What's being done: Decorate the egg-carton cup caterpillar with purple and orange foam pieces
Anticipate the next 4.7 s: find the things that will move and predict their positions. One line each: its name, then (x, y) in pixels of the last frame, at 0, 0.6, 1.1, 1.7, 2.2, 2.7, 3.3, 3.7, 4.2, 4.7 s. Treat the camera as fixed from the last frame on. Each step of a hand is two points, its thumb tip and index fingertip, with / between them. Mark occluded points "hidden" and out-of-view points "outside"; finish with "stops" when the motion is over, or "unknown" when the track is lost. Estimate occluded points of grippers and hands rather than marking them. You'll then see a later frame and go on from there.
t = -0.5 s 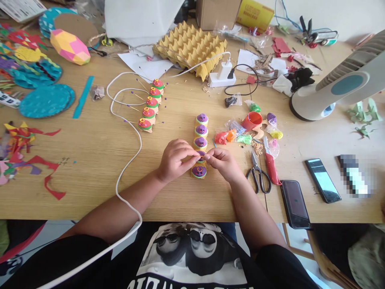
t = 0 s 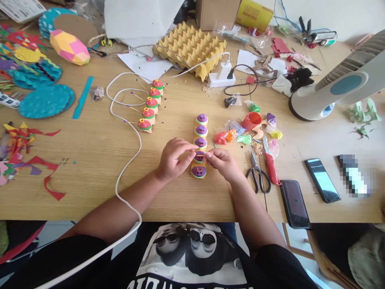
left hand: (195, 153)/(198, 149) (198, 156)/(199, 154) (202, 162)/(203, 153) (200, 158)/(201, 155) (201, 160)/(203, 152) (203, 159)/(201, 151) (199, 154)/(200, 151) (203, 159)/(201, 150) (198, 154)/(198, 154) (196, 152)/(196, 151)
right hand: (206, 153)/(204, 162) (203, 162)/(202, 156) (205, 157)/(206, 155) (203, 156)/(203, 157) (205, 153)/(205, 156) (206, 152)/(205, 155) (207, 151)/(206, 152) (203, 153)/(200, 155) (204, 153)/(203, 155) (216, 144)/(215, 156)

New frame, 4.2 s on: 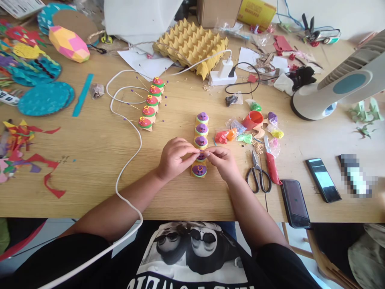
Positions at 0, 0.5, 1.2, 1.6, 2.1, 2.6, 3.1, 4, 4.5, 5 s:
right hand: (205, 152)/(203, 154) (217, 143)/(215, 154) (203, 156)/(202, 154) (205, 154)/(203, 154) (204, 155)/(203, 154) (203, 156)/(202, 156) (203, 156)/(201, 156) (207, 152)/(202, 155) (202, 157)/(201, 155) (200, 160)/(198, 151)

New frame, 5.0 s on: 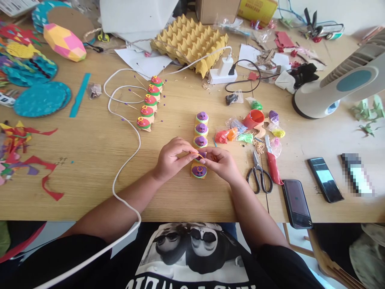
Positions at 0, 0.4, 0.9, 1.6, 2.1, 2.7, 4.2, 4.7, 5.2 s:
right hand: (199, 161)/(197, 152) (204, 156)/(203, 154) (200, 160)/(200, 158) (205, 156)/(203, 156) (208, 150)/(205, 158) (208, 150)/(208, 154) (203, 152)/(206, 156) stops

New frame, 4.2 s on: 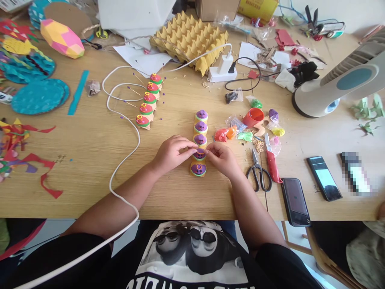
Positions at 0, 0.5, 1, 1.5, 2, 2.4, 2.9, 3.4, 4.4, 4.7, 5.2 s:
left hand: (196, 150)/(198, 147) (194, 150)/(192, 153) (196, 151)/(196, 150) (195, 151)/(198, 149) stops
right hand: (202, 150)/(206, 154) (203, 149)/(205, 153) (201, 149)/(204, 153) (203, 149)/(203, 151) (203, 151)/(199, 149) (204, 152)/(198, 149) (204, 150)/(199, 148) (205, 152)/(199, 149) (220, 153)/(220, 142) (218, 143)/(221, 141) (218, 141)/(219, 137)

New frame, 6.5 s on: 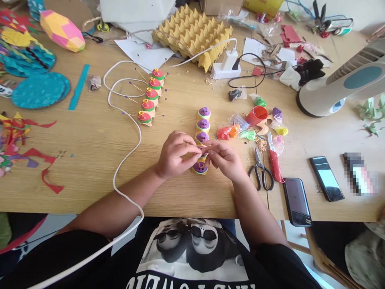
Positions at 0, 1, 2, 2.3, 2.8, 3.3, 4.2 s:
right hand: (209, 151)/(203, 144) (203, 156)/(203, 155) (207, 151)/(206, 154) (207, 150)/(205, 155) (203, 155)/(200, 157) stops

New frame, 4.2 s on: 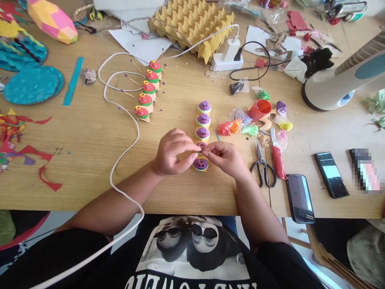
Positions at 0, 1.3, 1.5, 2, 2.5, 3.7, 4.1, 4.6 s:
small orange foam clay strip: (201, 150) (202, 156) stops
left hand: (197, 154)/(200, 150) (199, 160)/(198, 163) (199, 160)/(198, 163) (199, 161)/(199, 162) (199, 161)/(200, 162) (201, 160)/(199, 157) (202, 159)/(195, 158) (203, 159)/(194, 160)
right hand: (202, 153)/(202, 154) (205, 154)/(206, 162) (205, 154)/(206, 161) (205, 155)/(208, 164) (205, 155)/(207, 163) (206, 155)/(221, 166) (205, 155)/(221, 166) (206, 155)/(214, 165)

